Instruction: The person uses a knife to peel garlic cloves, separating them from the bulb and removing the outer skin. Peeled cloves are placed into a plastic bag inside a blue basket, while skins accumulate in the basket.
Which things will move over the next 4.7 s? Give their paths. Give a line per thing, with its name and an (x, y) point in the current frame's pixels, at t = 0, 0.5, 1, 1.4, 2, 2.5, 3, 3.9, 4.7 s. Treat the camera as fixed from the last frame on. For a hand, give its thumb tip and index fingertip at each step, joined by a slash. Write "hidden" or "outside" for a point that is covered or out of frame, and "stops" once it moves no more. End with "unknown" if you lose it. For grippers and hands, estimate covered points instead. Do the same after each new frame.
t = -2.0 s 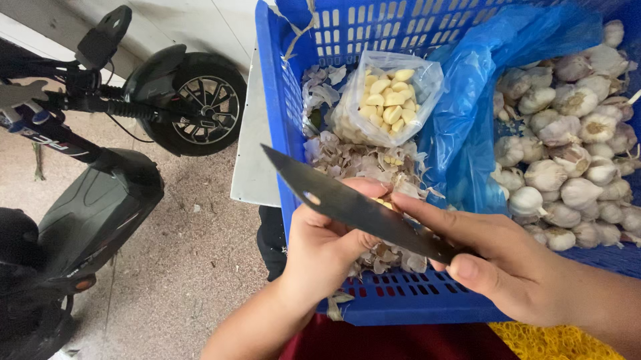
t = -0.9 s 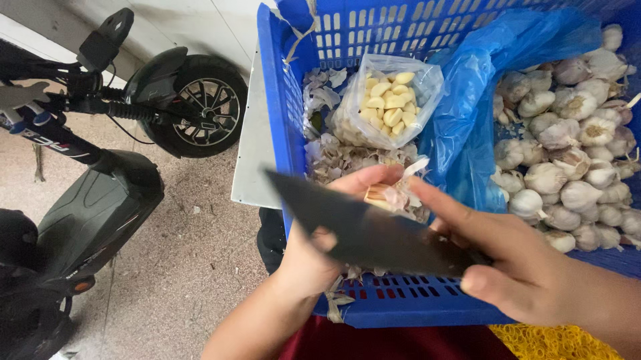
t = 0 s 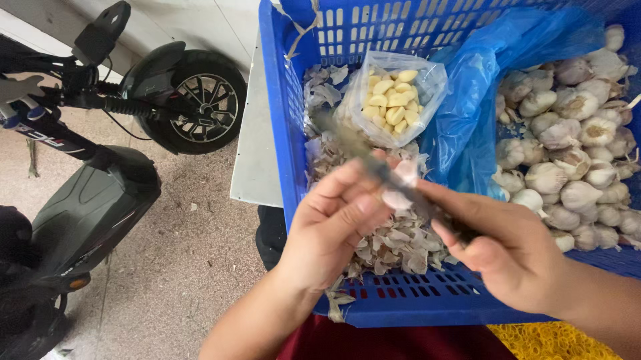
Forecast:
dark cleaver knife: (396, 183) (411, 194) (384, 207) (380, 203) (382, 238) (382, 214) (403, 157) (395, 155) (378, 215)
plump garlic clove: (386, 194) (383, 199) (390, 199) (392, 200) (395, 203) (393, 199) (392, 197) (382, 219) (388, 209)
left hand: (363, 202)/(370, 164) (379, 218)/(383, 192) (386, 225)/(394, 192) (388, 225)/(398, 196) (337, 238)/(370, 191) (384, 226)/(386, 204) (381, 207)/(400, 198) (387, 246)/(394, 222) (378, 232)/(390, 204)
right hand: (473, 249)/(425, 187) (470, 240)/(416, 188) (458, 264)/(413, 196) (465, 253)/(415, 195) (464, 272)/(430, 185) (474, 266)/(433, 205) (479, 226)/(430, 242) (493, 226)/(439, 220) (476, 265)/(419, 210)

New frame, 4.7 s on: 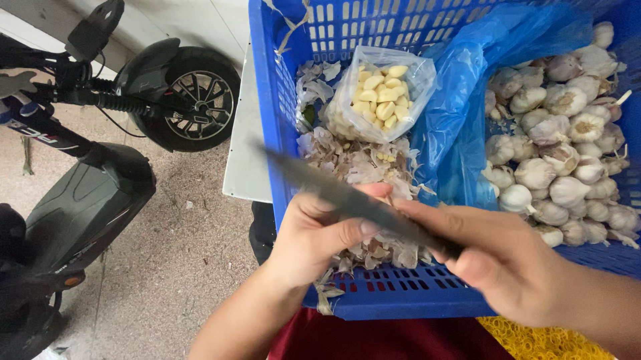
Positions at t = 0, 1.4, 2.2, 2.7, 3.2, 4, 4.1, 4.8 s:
dark cleaver knife: (371, 210) (370, 222) (417, 132) (577, 110) (568, 112) (377, 185) (372, 169) (368, 194)
left hand: (371, 227)/(383, 199) (366, 235)/(372, 195) (332, 112)/(330, 108) (330, 159)/(332, 154) (319, 160)/(322, 154) (398, 247)/(426, 234) (402, 243)/(420, 215) (387, 229)/(387, 204)
right hand: (467, 259)/(412, 205) (453, 269)/(418, 199) (527, 209)/(449, 195) outside/(514, 138) outside/(524, 187) (472, 239)/(426, 184) (465, 234)/(423, 182) (451, 252)/(406, 197)

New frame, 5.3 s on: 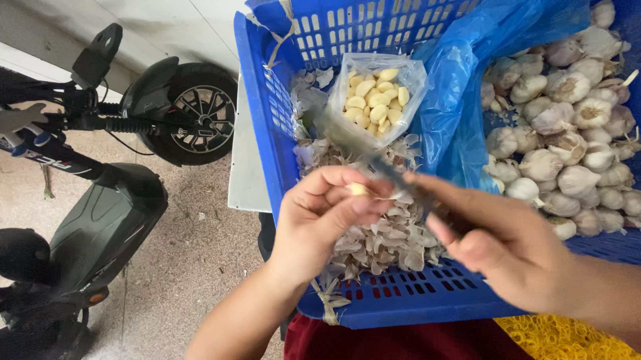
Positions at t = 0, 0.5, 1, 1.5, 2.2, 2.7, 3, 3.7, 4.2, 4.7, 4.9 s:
dark cleaver knife: (386, 172) (364, 209) (418, 146) (394, 152) (353, 207) (363, 201) (409, 205) (507, 306) (566, 261) (552, 199) (562, 166)
small garlic clove: (361, 191) (377, 189) (389, 202) (367, 186) (382, 196) (355, 160) (342, 142) hidden hidden hidden hidden
left hand: (361, 205)/(365, 184) (365, 219)/(369, 191) (374, 207)/(388, 184) (361, 198)/(367, 162) (374, 216)/(365, 180) (360, 216)/(360, 180) (344, 148)/(345, 129) (486, 148)/(490, 145) (510, 47)/(512, 28) (507, 61)/(520, 47) (508, 59)/(532, 39)
right hand: (468, 240)/(419, 179) (447, 255)/(408, 196) (491, 201)/(440, 244) (473, 217)/(420, 169) (447, 249)/(403, 185) (450, 243)/(395, 190) (459, 226)/(404, 203) (547, 345)/(464, 242) (625, 336)/(526, 195) (574, 255)/(531, 182) (581, 258)/(536, 179)

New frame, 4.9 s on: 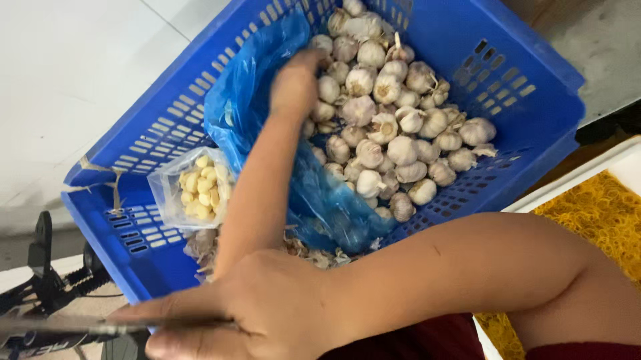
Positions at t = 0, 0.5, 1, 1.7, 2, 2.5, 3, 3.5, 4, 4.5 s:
dark cleaver knife: (90, 328) (105, 318) (81, 232) outside outside outside outside (200, 291) (194, 334) outside
white garlic bulb: (320, 45) (323, 46) (203, 276) outside outside outside (160, 341) outside outside outside
left hand: (308, 79)/(316, 53) (339, 54)/(324, 21) (218, 296)/(223, 228) outside/(175, 320) outside/(176, 343) outside/(180, 314) (208, 347)/(169, 319) outside/(155, 329) outside/(183, 328) outside/(168, 305)
right hand: (188, 347)/(126, 317) (214, 338)/(172, 236) (186, 285)/(177, 255) outside/(218, 312) outside/(234, 307) outside/(221, 301) outside/(168, 320) (238, 300)/(230, 272) (226, 344)/(213, 287) outside/(204, 303)

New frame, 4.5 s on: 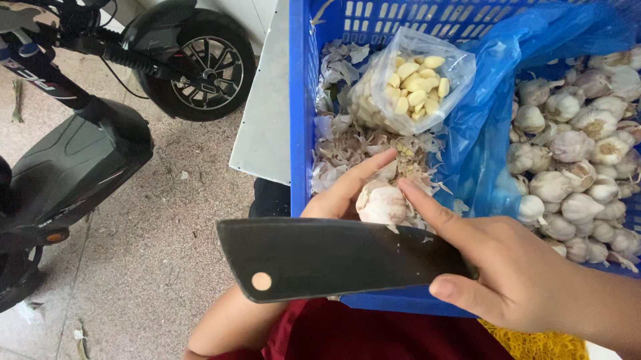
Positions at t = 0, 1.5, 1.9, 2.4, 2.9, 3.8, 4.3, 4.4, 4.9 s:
dark cleaver knife: (361, 258) (381, 176) (391, 166) (361, 193) (348, 229) (379, 197) (360, 193) (349, 206) (392, 159)
white garlic bulb: (382, 204) (384, 204) (358, 204) (355, 244) hidden hidden (355, 250) (356, 253) (349, 246)
pale garlic clove: hidden hidden (379, 196) (384, 178) (376, 192) (382, 216) (387, 182) (383, 190) (373, 182)
left hand: (386, 232)/(390, 159) (403, 232)/(383, 183) (385, 220)/(368, 154) (375, 200)/(385, 159) (385, 215)/(367, 184) (385, 233)/(373, 204) (377, 202)/(379, 164) (384, 216)/(382, 176) (362, 184)/(380, 162)
right hand: (434, 280)/(416, 186) (447, 239)/(404, 171) (475, 221)/(408, 194) (433, 250)/(421, 166) (403, 266)/(397, 177) (436, 235)/(402, 208) (453, 246)/(416, 198) (445, 252)/(409, 206) (469, 217)/(440, 164)

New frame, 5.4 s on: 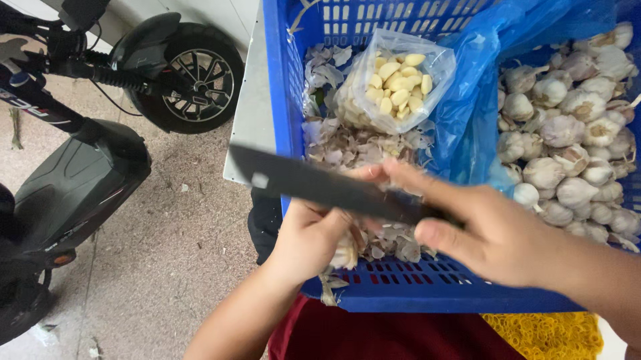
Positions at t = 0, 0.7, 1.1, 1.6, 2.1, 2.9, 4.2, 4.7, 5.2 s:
dark cleaver knife: (346, 192) (373, 113) (367, 123) (352, 145) (349, 195) (372, 155) (415, 118) (343, 205) (350, 184)
pale garlic clove: hidden hidden hidden (379, 200) (389, 191) (354, 177) (359, 195) (370, 192) (372, 181)
left hand: (358, 199)/(377, 166) (344, 189)/(346, 182) (352, 195)/(356, 186) (379, 223)/(380, 196) (365, 212)/(377, 181) (361, 191)/(358, 162) (363, 200)/(361, 168) (370, 212)/(384, 176) (371, 199)/(376, 167)
right hand: (420, 226)/(394, 166) (451, 176)/(419, 143) (452, 184)/(419, 143) (445, 205)/(402, 160) (437, 232)/(396, 173) (452, 203)/(410, 164) (470, 180)/(425, 140) (415, 248)/(396, 181) (437, 233)/(394, 171)

